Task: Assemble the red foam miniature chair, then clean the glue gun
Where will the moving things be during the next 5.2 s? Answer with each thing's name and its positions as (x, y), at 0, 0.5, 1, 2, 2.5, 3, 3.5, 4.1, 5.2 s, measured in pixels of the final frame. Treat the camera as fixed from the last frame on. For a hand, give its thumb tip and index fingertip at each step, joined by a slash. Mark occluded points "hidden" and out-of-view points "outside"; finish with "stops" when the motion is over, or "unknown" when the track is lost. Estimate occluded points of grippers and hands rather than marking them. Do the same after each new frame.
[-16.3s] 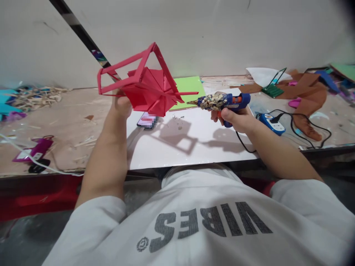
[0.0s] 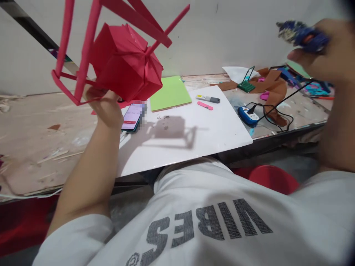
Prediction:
red foam miniature chair with frame: (119, 58) (154, 77) (162, 90) (165, 108) (168, 107) (165, 104) (168, 106) (170, 107) (169, 100)
left hand: (115, 82)/(94, 91) (146, 108)/(135, 110) (153, 113)/(145, 120) (145, 115)/(141, 115) unknown

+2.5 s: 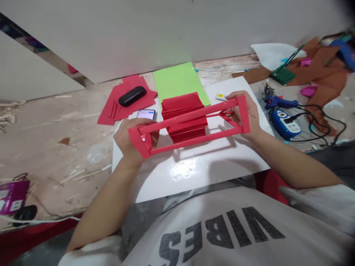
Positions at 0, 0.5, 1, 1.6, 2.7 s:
right hand: (234, 99)/(228, 102) (246, 109)/(225, 118) (241, 101)/(229, 109) (240, 99)/(230, 112) (250, 99)/(233, 111)

